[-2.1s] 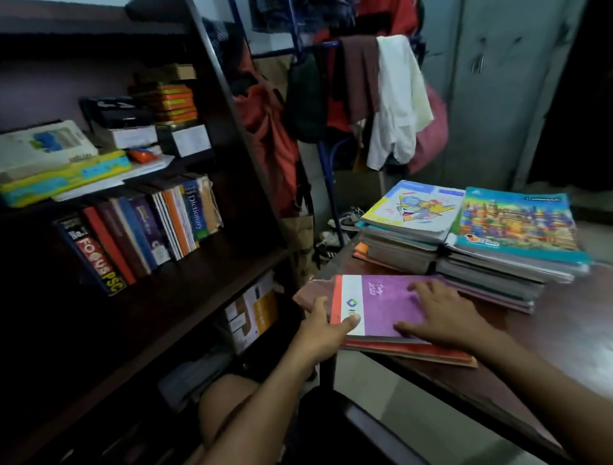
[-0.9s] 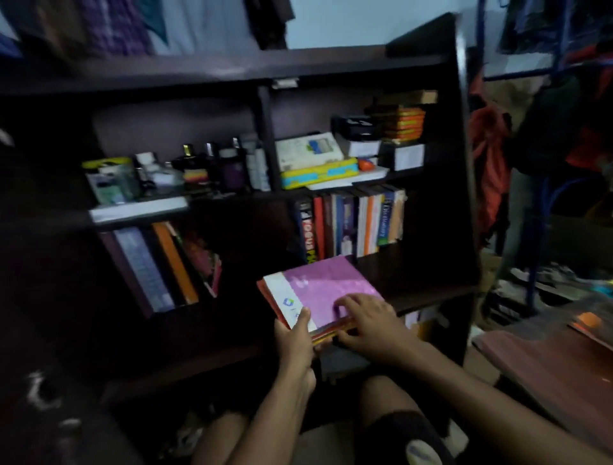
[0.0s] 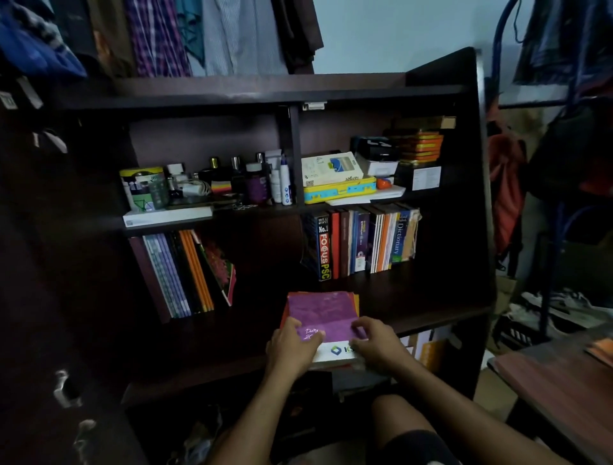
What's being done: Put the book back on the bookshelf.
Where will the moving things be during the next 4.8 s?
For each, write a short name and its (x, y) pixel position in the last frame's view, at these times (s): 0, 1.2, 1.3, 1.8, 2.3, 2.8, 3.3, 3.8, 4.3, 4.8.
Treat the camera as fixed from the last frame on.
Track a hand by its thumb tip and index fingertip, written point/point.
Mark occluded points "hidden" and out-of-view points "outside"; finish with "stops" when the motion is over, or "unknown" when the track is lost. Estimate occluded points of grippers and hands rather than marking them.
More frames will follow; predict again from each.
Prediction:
purple and white diary: (324, 324) (349, 256) (369, 251) (369, 259) (364, 256) (355, 256) (348, 251) (341, 245) (337, 242) (336, 244)
red lightbulb notebook: (286, 314) (296, 320) (296, 320) (290, 327) (263, 328) stops
yellow papergrid notebook: (356, 305) hidden hidden (307, 291) stops
left hand: (321, 330)/(301, 327) (364, 282)/(347, 265) (371, 279)/(366, 265) (339, 314)/(340, 296) (326, 282)/(323, 259) (326, 277)/(331, 245) (322, 266)/(328, 243) (320, 260)/(302, 238) (320, 261)/(304, 238) (308, 255)/(299, 240)
right hand: (351, 341)/(351, 325) (345, 305)/(355, 265) (358, 287)/(369, 261) (360, 288)/(370, 267) (358, 283)/(362, 272) (349, 283)/(353, 276) (341, 275)/(347, 266) (336, 275)/(348, 276) (325, 287)/(332, 259) (324, 286)/(325, 273)

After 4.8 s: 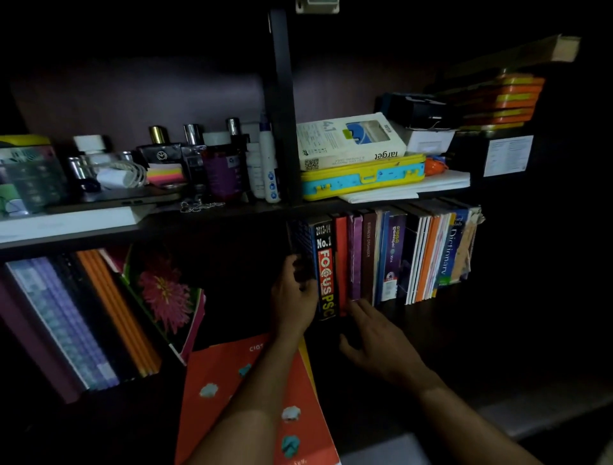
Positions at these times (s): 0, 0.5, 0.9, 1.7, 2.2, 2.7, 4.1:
red lightbulb notebook: (235, 403) (257, 408) (269, 404) (68, 396) (58, 410) (52, 414) (160, 293)
yellow papergrid notebook: (307, 362) (307, 362) (307, 362) (284, 408) (310, 385) stops
dark notebook with pink flower: (163, 300) (163, 300) (163, 300) (163, 300) (162, 304) (160, 296) (131, 300)
left hand: (312, 279)/(298, 255) (232, 397)/(210, 373) (241, 428)/(205, 392) outside outside outside (162, 361)/(163, 349)
right hand: (337, 335)/(339, 309) (292, 395)/(309, 353) (302, 386)/(313, 360) (210, 391)/(221, 333) (155, 385)/(179, 339) (161, 375)/(160, 335) (162, 381)/(169, 328)

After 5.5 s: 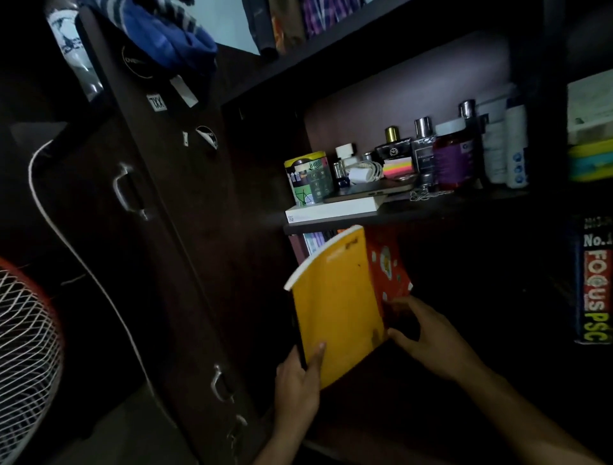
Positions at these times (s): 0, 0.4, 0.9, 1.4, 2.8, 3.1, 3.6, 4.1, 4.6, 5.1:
red lightbulb notebook: (387, 266) (380, 263) (378, 256) (401, 253) (378, 263) (379, 263) (392, 276) (392, 276) hidden hidden
yellow papergrid notebook: (337, 305) (308, 301) (309, 303) (327, 314) (341, 258) (340, 258) (345, 265) hidden hidden hidden
dark notebook with pink flower: hidden (364, 268) (365, 265) (395, 256) (369, 265) (369, 269) (369, 269) hidden hidden hidden
bunch of orange notebooks: (354, 274) (354, 274) (355, 265) (382, 260) (360, 266) (365, 274) (365, 274) (365, 274) hidden hidden
left hand: (323, 334)/(311, 331) (303, 334)/(289, 329) (309, 335)/(291, 329) (331, 352)/(321, 339) (360, 291)/(351, 269) (361, 304)/(354, 273) (367, 348)/(361, 293) outside unknown
right hand: (385, 333)/(388, 301) (354, 300)/(390, 260) (358, 301)/(383, 250) (380, 288)/(411, 252) (363, 298)/(383, 258) (362, 304)/(383, 259) (379, 337)/(398, 287) outside unknown

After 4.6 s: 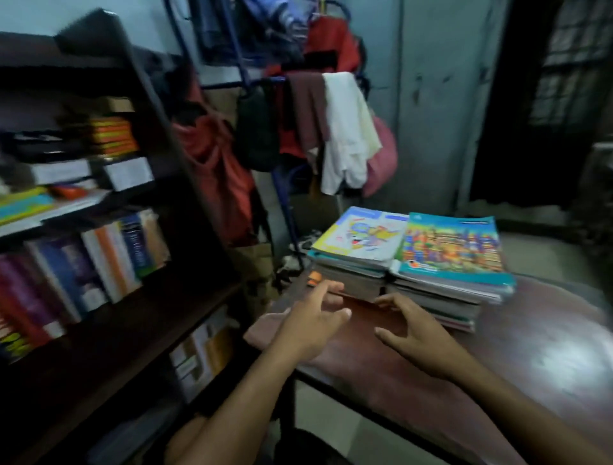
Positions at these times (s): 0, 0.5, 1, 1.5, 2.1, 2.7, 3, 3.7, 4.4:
teal castle-cover notebook: (452, 247) (452, 247) (464, 254) (502, 347) (364, 351) (374, 356) (379, 359) (390, 331) (393, 361)
worn cream-covered book: hidden hidden hidden (437, 375) (384, 439) (307, 354) stops
left hand: (353, 312)/(347, 290) (402, 303)/(383, 276) (411, 307)/(399, 282) (466, 364)/(438, 363) (343, 365)/(331, 354) (375, 370)/(347, 352) (372, 367)/(344, 351) (372, 345)/(360, 334) (376, 363)/(371, 355)
right hand: (375, 335)/(373, 307) (493, 286)/(484, 290) (480, 283)/(482, 285) (546, 417)/(527, 396) (411, 359)/(407, 374) (408, 375)/(416, 366) (413, 376)/(422, 365) (437, 356)/(441, 320) (433, 364)/(442, 348)

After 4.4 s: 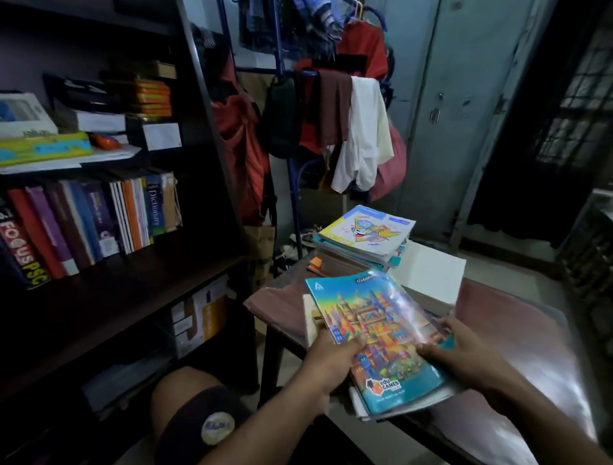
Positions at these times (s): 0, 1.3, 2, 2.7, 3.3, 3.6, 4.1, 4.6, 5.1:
teal castle-cover notebook: (381, 336) outside outside outside outside outside outside outside outside
green butterfly notebook: hidden outside outside outside (2, 331) (5, 325) (5, 325) (5, 325) (10, 338)
left hand: (365, 337)/(362, 331) outside outside outside outside outside outside outside outside
right hand: (415, 345)/(425, 334) outside outside outside outside outside outside outside outside

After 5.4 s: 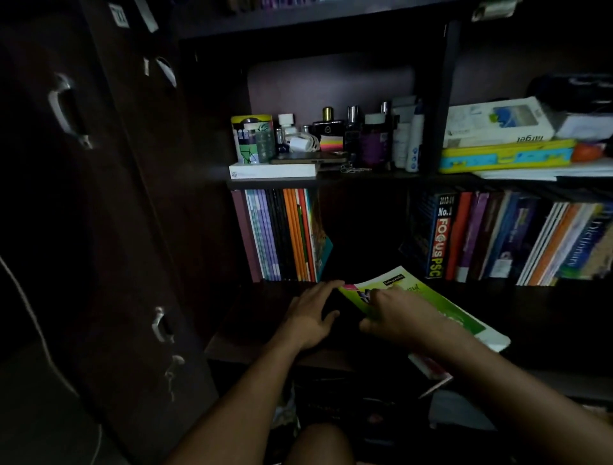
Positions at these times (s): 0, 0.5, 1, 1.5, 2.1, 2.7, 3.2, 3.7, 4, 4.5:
red lightbulb notebook: (307, 235) (307, 235) (307, 235) (307, 235) (307, 235) (307, 235) (333, 218) (331, 218) (330, 219) (309, 224)
teal castle-cover notebook: (319, 237) (319, 237) (319, 237) (319, 237) (319, 237) (313, 222) (339, 217) (338, 218) (335, 220) (318, 224)
green butterfly notebook: (426, 312) (365, 251) (324, 287) (293, 253) (283, 251) (274, 264) (285, 263) (302, 258) (306, 235) (303, 231)
left hand: (338, 311)/(342, 279) (338, 301)/(325, 261) (297, 265)/(306, 264) (282, 266)/(275, 249) (289, 279)/(292, 263) (282, 292)/(272, 291) (294, 289)/(280, 290) (302, 284)/(294, 284) (322, 261)/(310, 260) (312, 257)/(308, 247)
right hand: (360, 323)/(374, 304) (381, 271)/(374, 260) (321, 269)/(324, 253) (293, 286)/(297, 253) (301, 317)/(286, 262) (304, 252)/(314, 220) (329, 248)/(343, 226) (332, 243)/(335, 238) (326, 244)/(334, 235) (313, 260)/(319, 236)

